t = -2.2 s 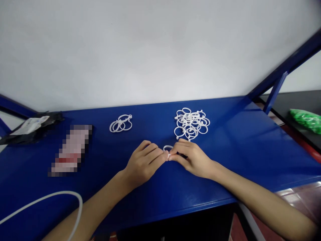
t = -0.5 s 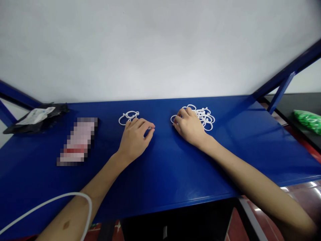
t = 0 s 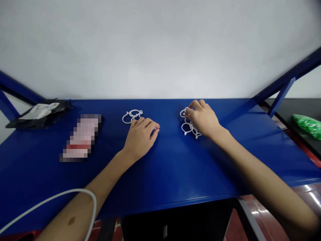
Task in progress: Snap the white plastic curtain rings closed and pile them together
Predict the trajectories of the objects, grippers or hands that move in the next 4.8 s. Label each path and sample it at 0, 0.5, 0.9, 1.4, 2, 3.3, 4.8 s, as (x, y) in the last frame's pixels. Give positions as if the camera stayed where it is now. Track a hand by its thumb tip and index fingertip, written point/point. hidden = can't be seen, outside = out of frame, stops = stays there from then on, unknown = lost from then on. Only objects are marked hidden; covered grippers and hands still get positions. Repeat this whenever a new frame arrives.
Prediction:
white plastic curtain ring: (157, 133) (159, 137) (164, 135) (161, 136) (162, 141) (178, 142) hidden
white plastic curtain ring: (136, 120) (136, 120) (136, 120) (136, 120) (136, 120) (136, 120) (169, 140)
white plastic curtain ring: (127, 118) (127, 118) (127, 118) (127, 118) (127, 118) (127, 118) (166, 140)
white plastic curtain ring: (135, 113) (135, 113) (135, 113) (135, 113) (135, 113) (135, 113) (168, 134)
left hand: (156, 129)/(158, 129) (163, 132)/(164, 132) (165, 135)/(166, 136) (163, 135)/(164, 136) (165, 135)/(167, 135) (172, 142)/(176, 143) (162, 135)/(161, 140)
right hand: (187, 113)/(187, 115) (179, 138)/(176, 134) (181, 125)/(180, 123) (180, 115)/(181, 116) (172, 141)/(171, 137) (177, 147)/(178, 153) (174, 145)/(171, 134)

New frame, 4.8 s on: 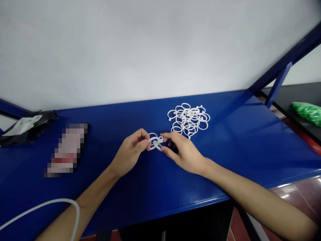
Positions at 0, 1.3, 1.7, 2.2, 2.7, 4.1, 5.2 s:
white plastic curtain ring: (157, 144) (156, 152) (158, 147) (163, 147) (169, 141) hidden hidden
white plastic curtain ring: (152, 145) (149, 156) (141, 152) hidden hidden (156, 158) (162, 151)
white plastic curtain ring: (153, 138) (153, 148) (156, 142) stops
left hand: (149, 139)/(148, 145) (156, 137)/(158, 145) (157, 142)/(161, 141) (160, 146)/(167, 143) (157, 143)/(166, 136) (157, 144)/(155, 151) (159, 149)/(165, 150)
right hand: (163, 149)/(160, 137) (159, 158)/(153, 155) (163, 148)/(162, 146) (164, 152)/(162, 151) (169, 142)/(168, 142) (160, 164)/(157, 162) (165, 154)/(164, 155)

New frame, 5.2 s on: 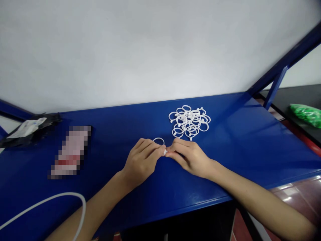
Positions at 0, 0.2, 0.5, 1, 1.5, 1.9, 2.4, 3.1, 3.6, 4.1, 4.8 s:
white plastic curtain ring: (165, 152) (176, 130) (204, 117) (204, 124) (207, 123) (204, 126) stops
white plastic curtain ring: (159, 143) (159, 143) (158, 143) (156, 140) (159, 142) (167, 144) (164, 147) (200, 121) (213, 125) stops
left hand: (161, 150)/(168, 151) (161, 146)/(164, 138) (160, 151)/(163, 147) (158, 145)/(159, 146) (161, 146)/(162, 145) (160, 143)/(163, 142) (161, 146)/(166, 145) (161, 147)/(162, 135) stops
right hand: (168, 155)/(166, 156) (174, 139)/(174, 139) (201, 113)/(201, 114) (204, 115)/(206, 119) (207, 112)/(209, 119) (168, 148)/(165, 141) (168, 149)/(166, 151) (195, 118)/(197, 122) (168, 147)/(169, 144) (161, 164)/(161, 158) (162, 163)/(161, 157)

